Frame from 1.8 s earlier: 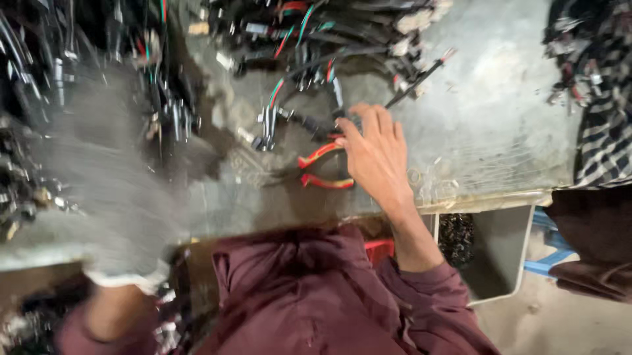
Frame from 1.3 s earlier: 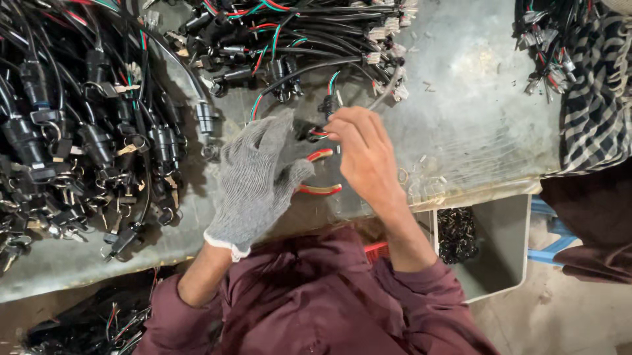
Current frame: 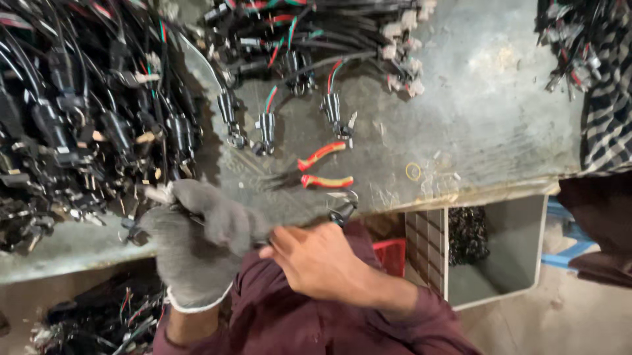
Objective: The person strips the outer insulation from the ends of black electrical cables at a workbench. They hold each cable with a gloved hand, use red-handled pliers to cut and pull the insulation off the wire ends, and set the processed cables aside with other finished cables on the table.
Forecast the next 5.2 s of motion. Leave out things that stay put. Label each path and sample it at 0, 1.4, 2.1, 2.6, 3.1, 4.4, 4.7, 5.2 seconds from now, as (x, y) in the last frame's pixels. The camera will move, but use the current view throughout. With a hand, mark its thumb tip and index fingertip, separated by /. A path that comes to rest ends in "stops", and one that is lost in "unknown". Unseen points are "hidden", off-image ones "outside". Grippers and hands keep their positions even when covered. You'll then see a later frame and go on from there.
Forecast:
red and yellow handled pliers: (308, 173) (308, 173) (308, 173) (308, 173) (308, 173) (321, 194) (322, 189) (330, 205)
black cable with key switch: (259, 240) (235, 211) (275, 189) (334, 152) (256, 249) (321, 172) (311, 172) (314, 163)
left hand: (201, 212)/(220, 194) (304, 214)/(292, 192) (311, 218)/(295, 184) (345, 221)/(334, 182) (332, 254)/(337, 238) (297, 213)/(292, 177) (307, 232)/(288, 176) (299, 229)/(288, 190)
right hand: (271, 251)/(278, 236) (321, 212)/(315, 194) (329, 210)/(319, 186) (367, 193)/(356, 187) (350, 244)/(319, 208) (305, 193)/(318, 183) (308, 197)/(320, 182) (317, 211)/(335, 197)

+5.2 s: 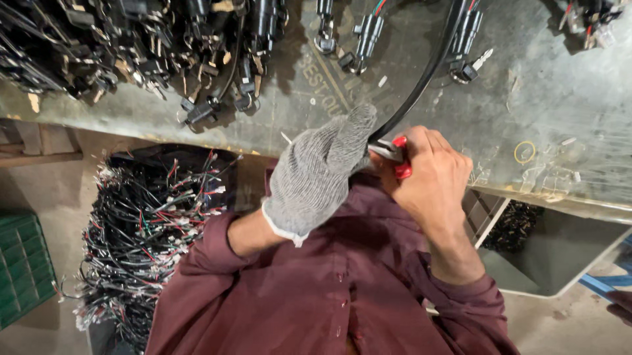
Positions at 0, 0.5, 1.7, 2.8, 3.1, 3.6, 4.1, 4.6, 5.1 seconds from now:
red and yellow handled pliers: (399, 156) (392, 154) (399, 104) stops
black cable with key switch: (407, 104) (415, 115) hidden outside stops
black cable with key switch: (373, 22) (373, 22) (373, 22) (397, 159) (344, 130) (476, 233) (406, 155) (292, 137) (321, 112)
left hand: (353, 168)/(360, 123) (370, 183)/(376, 123) (325, 79)/(299, 6) (358, 164)/(372, 155) (348, 143)/(354, 131) (435, 255)/(430, 202) (358, 192)/(391, 191) (373, 159)/(374, 131) (386, 152)/(376, 115)
right hand: (377, 153)/(403, 146) (370, 149)/(389, 139) outside (363, 203)/(345, 194) (359, 162)/(359, 152) outside/(566, 253) (572, 89)/(517, 60) (385, 159)/(390, 120) (394, 157)/(398, 124)

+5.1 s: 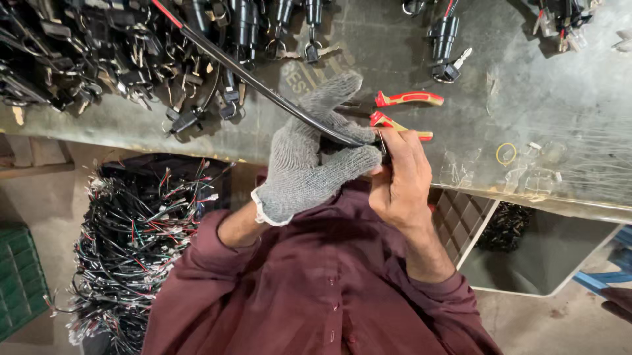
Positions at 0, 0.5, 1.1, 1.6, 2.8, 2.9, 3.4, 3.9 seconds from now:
red and yellow handled pliers: (383, 109) (383, 109) (383, 109) (383, 109) (402, 144) (394, 143) (389, 148) (393, 163)
black cable with key switch: (306, 118) (331, 106) (277, 147) (329, 70) (418, 117) (430, 124) (402, 112) (420, 121)
left hand: (370, 156)/(360, 121) (369, 172)/(360, 150) (344, 196)/(354, 183) (331, 115)/(347, 99) (349, 158)/(361, 140) (346, 161)/(356, 144) (363, 182)/(366, 114) (358, 174)/(364, 130)
right hand: (382, 161)/(383, 129) (379, 162)/(368, 142) (348, 195)/(331, 152) (352, 199)/(361, 124) (390, 145)/(392, 124) (386, 137)/(392, 121) (378, 151)/(383, 131) (382, 162)/(398, 150)

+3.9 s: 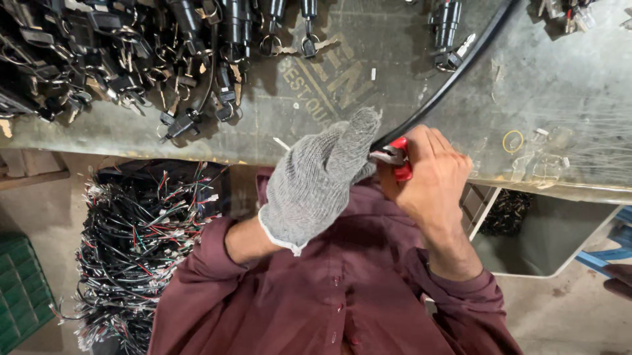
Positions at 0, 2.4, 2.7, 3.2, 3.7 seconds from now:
red and yellow handled pliers: (398, 158) (405, 104) stops
black cable with key switch: hidden hidden (374, 89) (335, 134) (329, 149)
left hand: (362, 171)/(367, 126) (325, 108)/(307, 49) (340, 135)/(353, 110) (345, 138)/(358, 125) (283, 81)/(307, 64)
right hand: (385, 156)/(401, 143) outside (382, 93)/(382, 72) (357, 163)/(348, 165) (345, 159)/(354, 152)

